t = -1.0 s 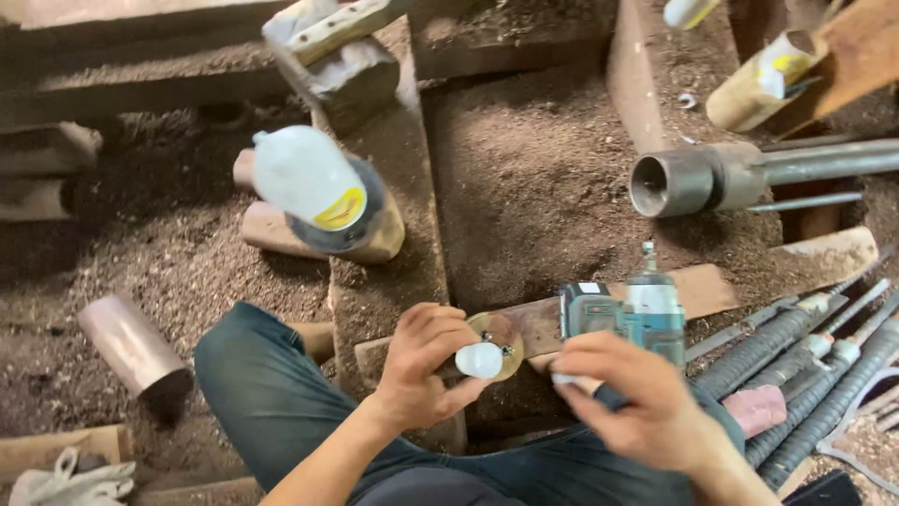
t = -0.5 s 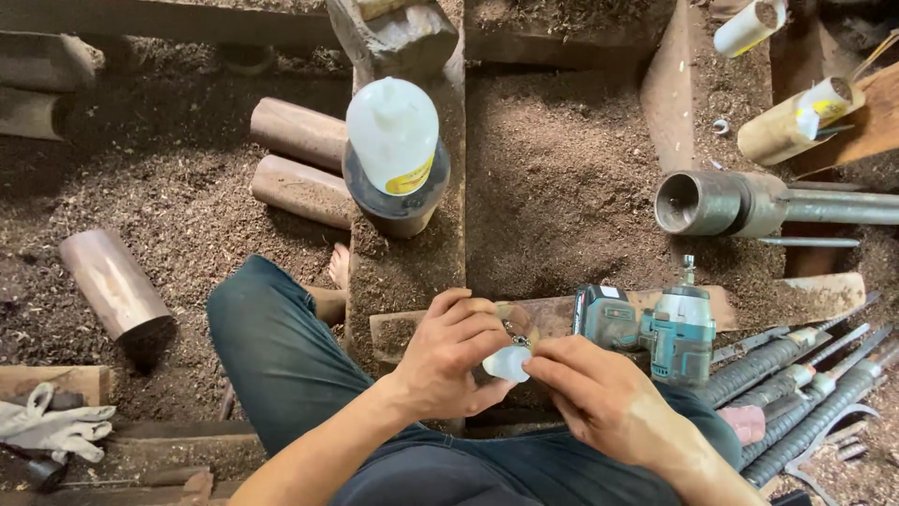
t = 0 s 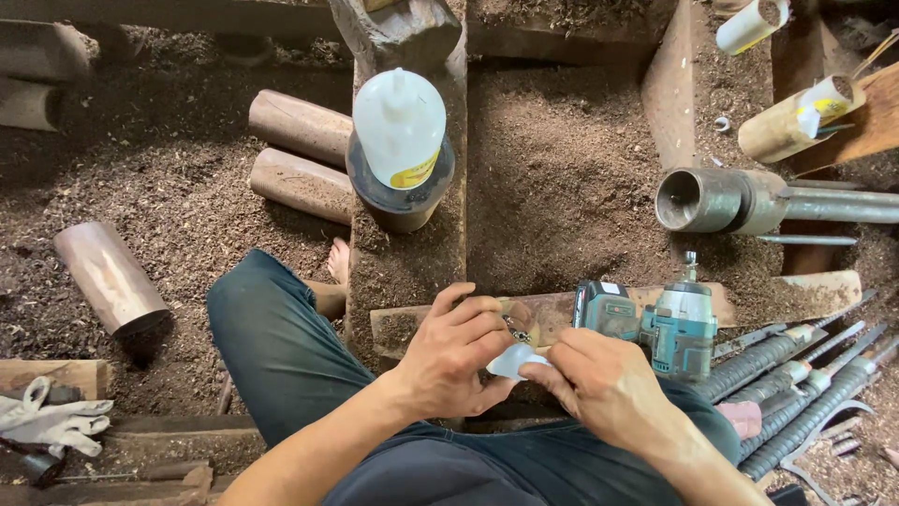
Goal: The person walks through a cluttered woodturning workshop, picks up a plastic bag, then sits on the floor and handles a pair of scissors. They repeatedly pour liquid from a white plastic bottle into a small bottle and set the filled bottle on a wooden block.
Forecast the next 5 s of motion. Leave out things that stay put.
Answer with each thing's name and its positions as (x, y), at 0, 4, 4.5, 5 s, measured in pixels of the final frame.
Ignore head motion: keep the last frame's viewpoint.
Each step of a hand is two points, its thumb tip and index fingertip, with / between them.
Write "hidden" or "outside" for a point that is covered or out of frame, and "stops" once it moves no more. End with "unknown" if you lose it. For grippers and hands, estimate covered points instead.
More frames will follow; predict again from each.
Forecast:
small white squeeze bottle: (511, 363) (859, 101) stops
small white squeeze bottle: hidden (726, 190) (495, 366) (484, 407)
white nozzle cap: hidden (791, 180) (542, 371) hidden
right hand: (536, 381)/(555, 366) (769, 184)/(765, 176) (537, 376)/(531, 352) (492, 419)/(503, 408)

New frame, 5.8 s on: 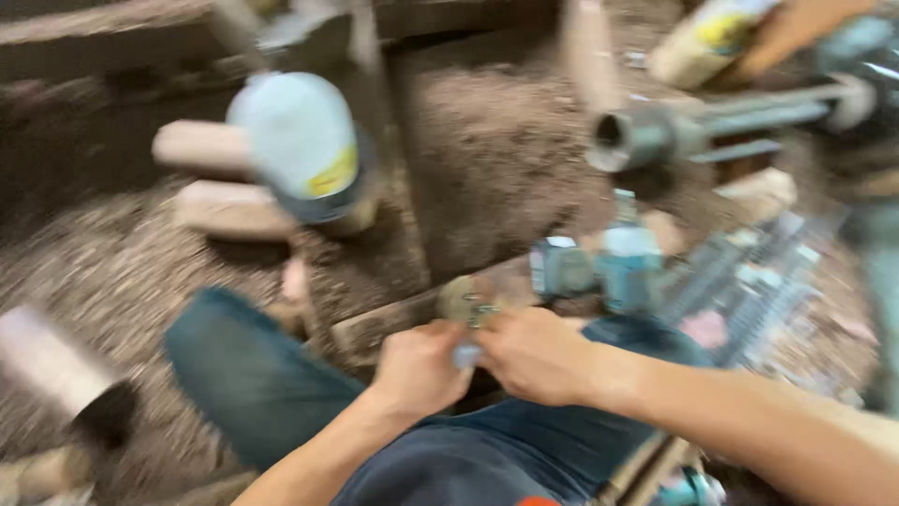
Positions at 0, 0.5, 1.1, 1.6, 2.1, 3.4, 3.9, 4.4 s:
small white squeeze bottle: (465, 354) (302, 317) (362, 343) (323, 315) (296, 260) (294, 258) (309, 250) (317, 255)
long metal knife: hidden (740, 279) hidden hidden (737, 262) (384, 281) (345, 242) (351, 260)
white nozzle cap: hidden (309, 291) (388, 312) (341, 275) (317, 221) (316, 225) (333, 217) (336, 216)
left hand: (467, 362)/(460, 345) (317, 323)/(301, 302) (373, 350)/(359, 322) (346, 322)/(318, 298) (316, 269)/(282, 239) (310, 264)/(291, 241) (290, 237)/(304, 242) (288, 239)/(315, 248)
right hand: (484, 361)/(490, 344) (751, 247)/(742, 248) (630, 285)/(636, 309) (700, 281)/(692, 280) (668, 305)/(652, 305) (406, 283)/(399, 266) (390, 285)/(390, 272) (387, 281)/(383, 267)

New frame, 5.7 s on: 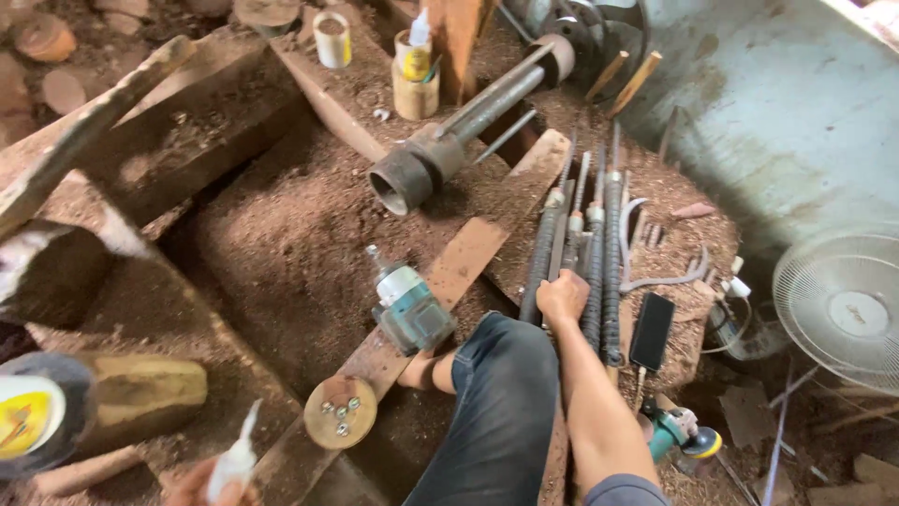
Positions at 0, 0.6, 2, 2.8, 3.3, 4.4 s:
small white squeeze bottle: (232, 468) (246, 489) (231, 489) (256, 475) (246, 494) outside
white nozzle cap: (250, 420) hidden hidden hidden (297, 382) (323, 395)
left hand: (246, 479)/(237, 461) (271, 493)/(242, 463) (196, 473)/(232, 480) (233, 452)/(262, 453) (218, 474)/(246, 477) outside
right hand: (552, 278)/(567, 272) (271, 495)/(258, 454) (252, 486)/(220, 464) (257, 484)/(270, 447) (305, 401)/(302, 386) (330, 416)/(319, 378)

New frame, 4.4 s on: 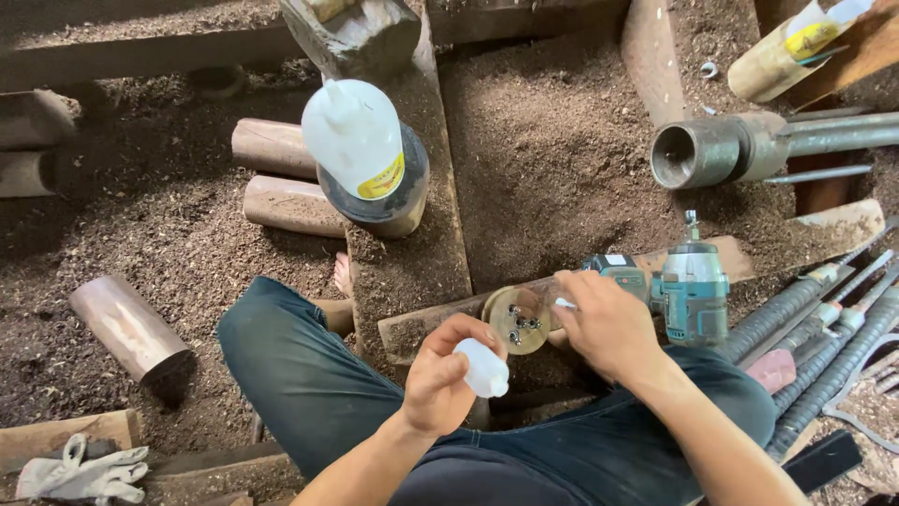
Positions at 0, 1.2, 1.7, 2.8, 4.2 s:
small white squeeze bottle: (482, 368) (526, 337) (533, 322) (587, 236) (554, 264)
large white bottle with yellow label: (353, 138) (353, 138) (353, 138) (442, 221) (454, 255)
left hand: (458, 357)/(490, 346) (527, 359)/(498, 349) (449, 325)/(431, 302) (427, 253)/(415, 167) (420, 295)/(442, 208)
right hand: (556, 322)/(565, 284) (509, 363)/(526, 318) (502, 336)/(548, 306) (568, 252)/(605, 213) (545, 287)/(561, 244)

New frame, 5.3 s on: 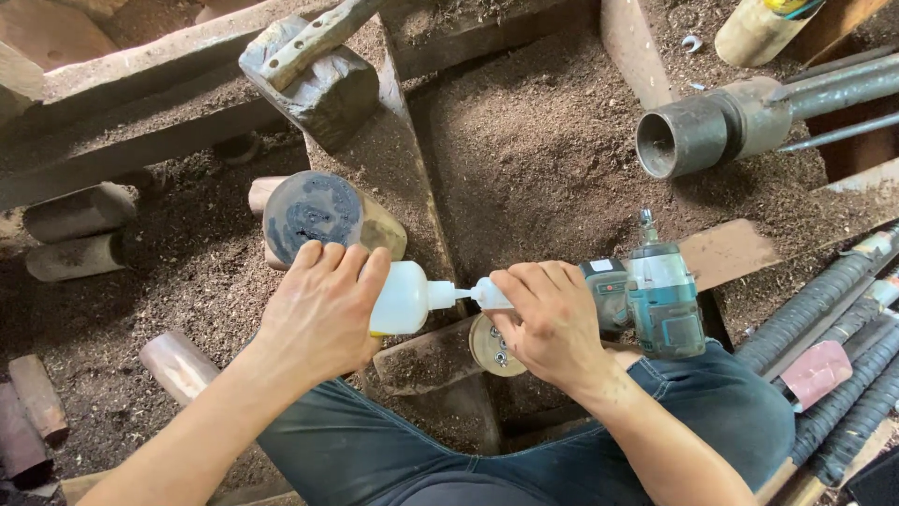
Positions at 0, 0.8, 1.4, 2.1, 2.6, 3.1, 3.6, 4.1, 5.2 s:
large white bottle with yellow label: (382, 298) (396, 287) (397, 286) (402, 282) stops
left hand: (365, 332)/(382, 252) (374, 293)/(384, 250) (379, 293)/(386, 253) (386, 286)/(395, 254) stops

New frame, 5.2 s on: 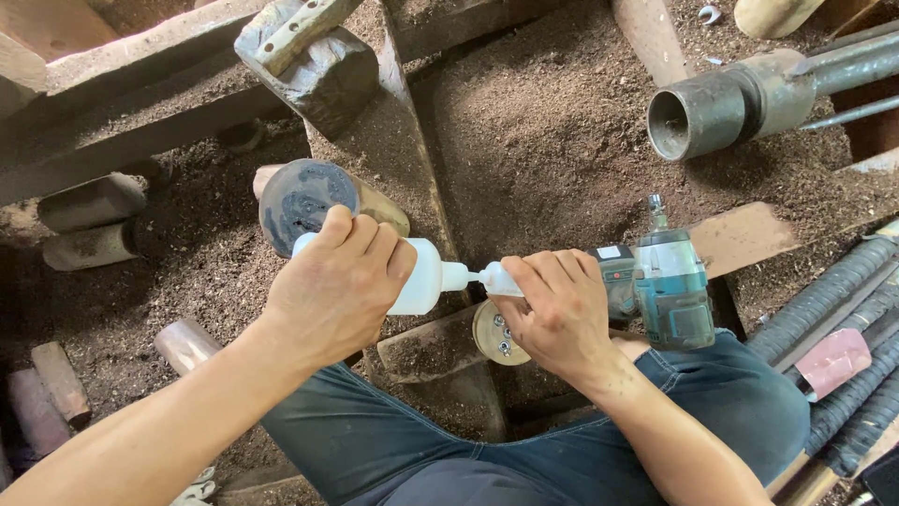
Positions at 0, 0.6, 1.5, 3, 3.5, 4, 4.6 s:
small white squeeze bottle: (501, 278) (501, 278) (531, 250) (518, 258) (514, 262) (506, 268) (507, 267)
large white bottle with yellow label: (398, 275) (399, 276) (389, 245) (402, 281) (403, 281) (402, 280) (408, 272)
left hand: (383, 276)/(386, 250) (386, 277)/(383, 254) (377, 280)/(367, 223) (395, 324)/(400, 247) (388, 329)/(400, 240) (384, 319)/(395, 227) (380, 293)/(385, 240)
right hand: (495, 296)/(503, 260) (492, 294)/(501, 262) (514, 266)/(531, 234) (510, 281)/(516, 241) (513, 282)/(512, 244) (506, 287)/(504, 251) (502, 283)/(509, 248)

